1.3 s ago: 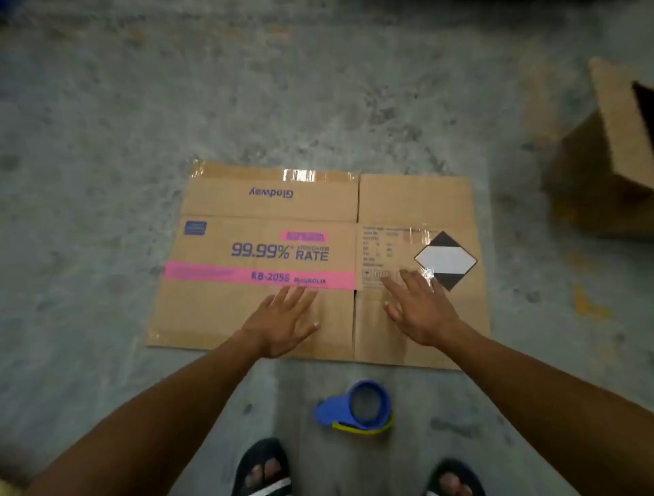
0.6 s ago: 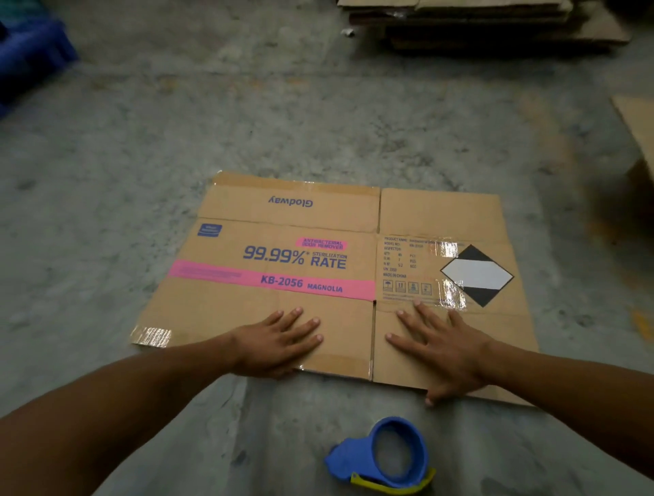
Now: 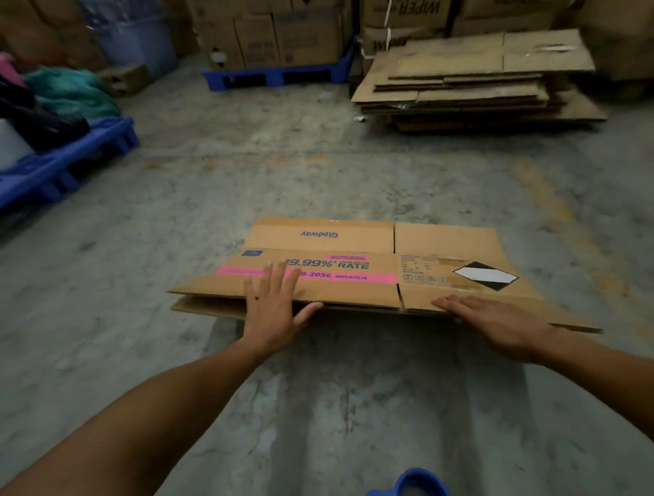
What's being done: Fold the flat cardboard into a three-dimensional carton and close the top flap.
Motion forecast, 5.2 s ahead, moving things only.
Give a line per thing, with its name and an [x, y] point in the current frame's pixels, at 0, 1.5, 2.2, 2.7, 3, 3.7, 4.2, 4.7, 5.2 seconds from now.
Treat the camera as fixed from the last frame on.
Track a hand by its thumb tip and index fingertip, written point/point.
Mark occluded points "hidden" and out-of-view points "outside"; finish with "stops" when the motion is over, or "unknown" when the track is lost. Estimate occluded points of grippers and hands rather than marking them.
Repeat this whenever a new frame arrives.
brown cardboard carton with pink stripe: [376, 274] [407, 238] [411, 221] [410, 245] [398, 252] [403, 262] [401, 258] [410, 260] [399, 262]
left hand: [318, 302]/[298, 267] [283, 216]/[238, 188] [263, 118]/[264, 98] [308, 157]/[291, 136] [338, 234]/[324, 193] [342, 251]/[329, 231] [371, 237]/[388, 234] [366, 200]/[355, 166] [313, 195]/[294, 181]
right hand: [465, 315]/[433, 291] [528, 218]/[511, 174] [543, 114]/[538, 75] [480, 153]/[481, 167] [450, 216]/[460, 198] [451, 95]/[461, 42] [423, 171]/[456, 179] [415, 159]/[443, 177] [471, 193]/[489, 184]

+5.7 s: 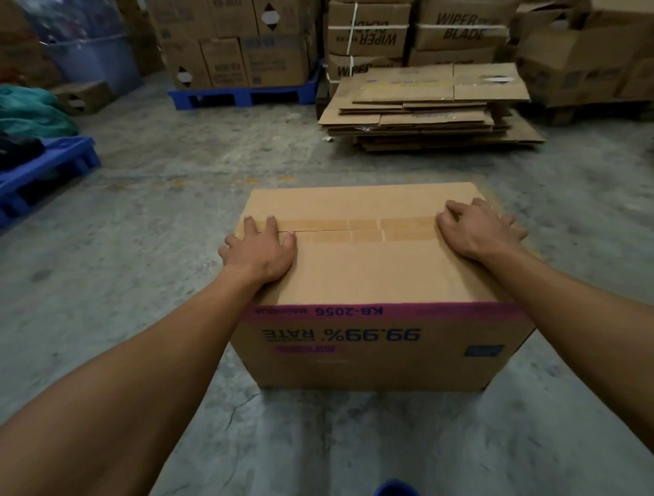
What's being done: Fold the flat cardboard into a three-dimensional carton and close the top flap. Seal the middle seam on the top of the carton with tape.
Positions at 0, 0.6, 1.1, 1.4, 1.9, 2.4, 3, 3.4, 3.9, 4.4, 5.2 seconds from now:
brown cardboard carton with pink stripe: [373, 286] [390, 275] [388, 276] [388, 275] [386, 276] [385, 294] stops
blue and yellow tape dispenser: [395, 490] [395, 490] outside outside [300, 408] [383, 206] [411, 210] [412, 216] [394, 219] [362, 196] [322, 212]
left hand: [293, 232]/[270, 216] [301, 237]/[291, 217] [317, 244]/[306, 218] [317, 243]/[306, 218] [306, 243]/[306, 221] [314, 202]/[315, 211] [357, 185]/[360, 215] [364, 197]/[365, 221] [335, 219]/[342, 224] [247, 194]/[249, 198] [233, 224]/[236, 233]
right hand: [446, 211]/[452, 205] [318, 330]/[302, 316] outside outside/[326, 484] [283, 401]/[255, 381] [377, 174]/[353, 172] [407, 174]/[380, 172] [408, 181]/[383, 179] [392, 191]/[367, 181] [356, 179]/[335, 170] [315, 203]/[303, 202]

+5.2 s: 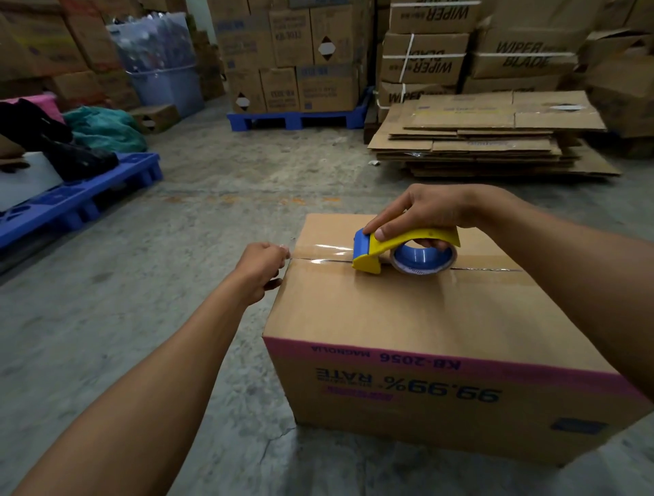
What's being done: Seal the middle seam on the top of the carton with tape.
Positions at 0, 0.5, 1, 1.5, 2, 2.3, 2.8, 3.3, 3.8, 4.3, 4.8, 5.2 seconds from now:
blue and yellow tape dispenser: [409, 251] [406, 252] [407, 253] [408, 252] [532, 263] [525, 261] [528, 260] [619, 264] [619, 265] outside outside outside
left hand: [287, 247]/[290, 256] [289, 254]/[289, 264] [292, 237]/[285, 221] [352, 272]/[345, 241] [365, 276]/[360, 245] [401, 274]/[400, 241] [446, 280]/[446, 251] [447, 279]/[446, 250] [522, 286]/[518, 255] [562, 290]/[555, 258] [600, 296]/[587, 262] [631, 309]/[640, 283]
right hand: [380, 233]/[365, 231] [375, 238]/[361, 236] [373, 240]/[359, 239] [378, 238]/[363, 238] [495, 244]/[470, 243] [487, 247]/[467, 248] [500, 243]/[473, 243] [577, 253]/[548, 251] [580, 252]/[550, 250] [641, 248]/[610, 250] outside outside

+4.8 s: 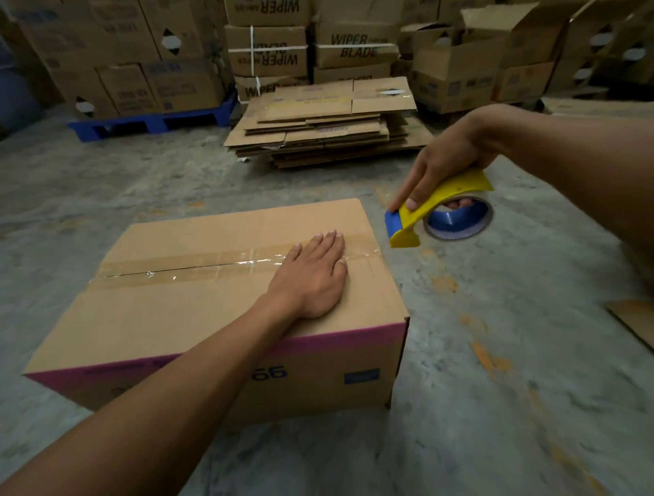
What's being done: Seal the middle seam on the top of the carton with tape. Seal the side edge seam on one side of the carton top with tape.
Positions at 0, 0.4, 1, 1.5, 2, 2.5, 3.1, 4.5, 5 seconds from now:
blue and yellow tape dispenser: [446, 210] [471, 268] [451, 224] [254, 169] [227, 229] [230, 236] [275, 257] [365, 238] [369, 243]
left hand: [341, 258]/[340, 231] [359, 264]/[371, 240] [379, 242]/[390, 239] [140, 160]/[163, 153] [167, 213]/[194, 246] [186, 227]/[193, 236] [157, 245]/[154, 244] [350, 192]/[352, 194] [345, 184]/[353, 182]
right hand: [413, 209]/[393, 212] [439, 273]/[431, 269] [416, 207]/[408, 201] [247, 133]/[229, 113] [200, 192]/[194, 182] [204, 200]/[205, 188] [248, 235]/[247, 217] [341, 202]/[353, 192] [349, 207]/[362, 200]

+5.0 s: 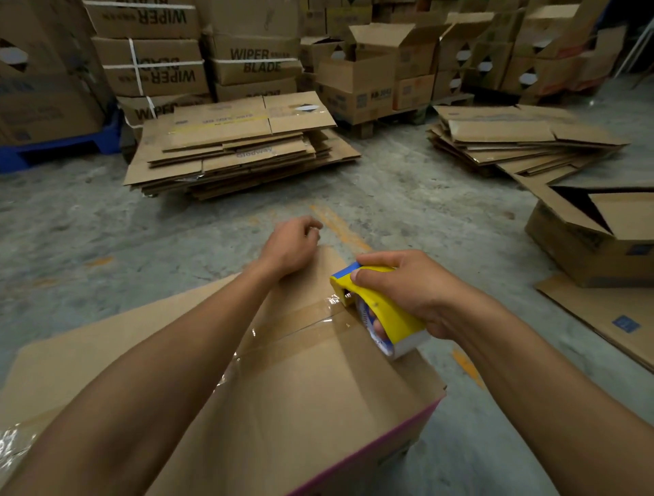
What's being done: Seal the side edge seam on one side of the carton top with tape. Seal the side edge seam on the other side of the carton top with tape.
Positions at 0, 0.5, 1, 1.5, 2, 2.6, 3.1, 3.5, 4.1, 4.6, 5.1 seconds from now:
brown cardboard carton with pink stripe: [240, 389] [240, 389] [240, 389] [240, 389] [240, 389] [240, 389] [240, 389] [240, 389] [240, 389] [246, 396] [334, 362]
blue and yellow tape dispenser: [380, 309] [379, 317] [437, 389] [444, 399] [496, 477] outside outside outside outside outside outside
left hand: [313, 229]/[319, 224] [326, 273]/[335, 249] [328, 273]/[334, 252] [357, 320]/[373, 294] [376, 335]/[383, 303] [392, 369]/[410, 334] [395, 368]/[409, 334] [451, 409]/[443, 378] [458, 408]/[447, 346] outside/[92, 474] [197, 493]/[191, 426]
right hand: [352, 273]/[355, 257] [345, 279]/[355, 299] [406, 349]/[400, 348] [408, 352]/[408, 374] [457, 427]/[442, 393] [491, 480]/[466, 420] [460, 476]/[448, 442] [465, 483]/[465, 490] outside outside outside

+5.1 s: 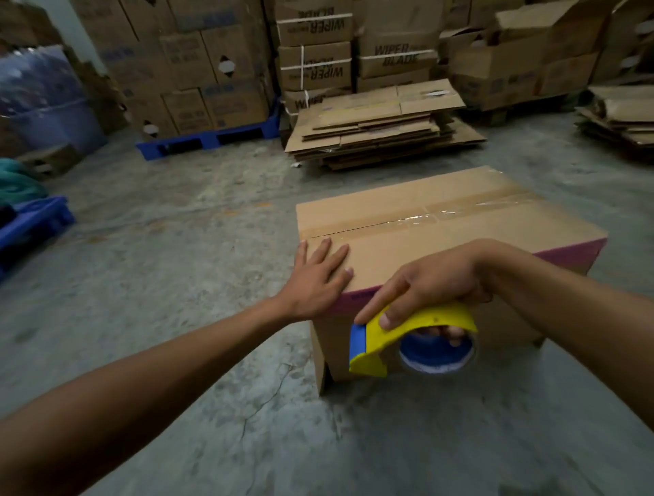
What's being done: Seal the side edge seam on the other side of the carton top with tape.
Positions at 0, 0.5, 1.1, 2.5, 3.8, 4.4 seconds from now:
brown cardboard carton with pink stripe: [434, 266] [452, 275] stops
blue and yellow tape dispenser: [419, 340] [448, 218] [453, 236] [357, 247] [355, 251] [361, 266]
left hand: [349, 268]/[345, 244] [363, 196]/[382, 233] [388, 231]/[392, 238] [323, 207]/[322, 209] [307, 203]/[326, 190] [325, 248]/[343, 212]
right hand: [384, 320]/[358, 317] [452, 172]/[411, 173] [445, 193]/[412, 193] [330, 212]/[336, 207] [330, 217]/[328, 229] [338, 234]/[339, 229]

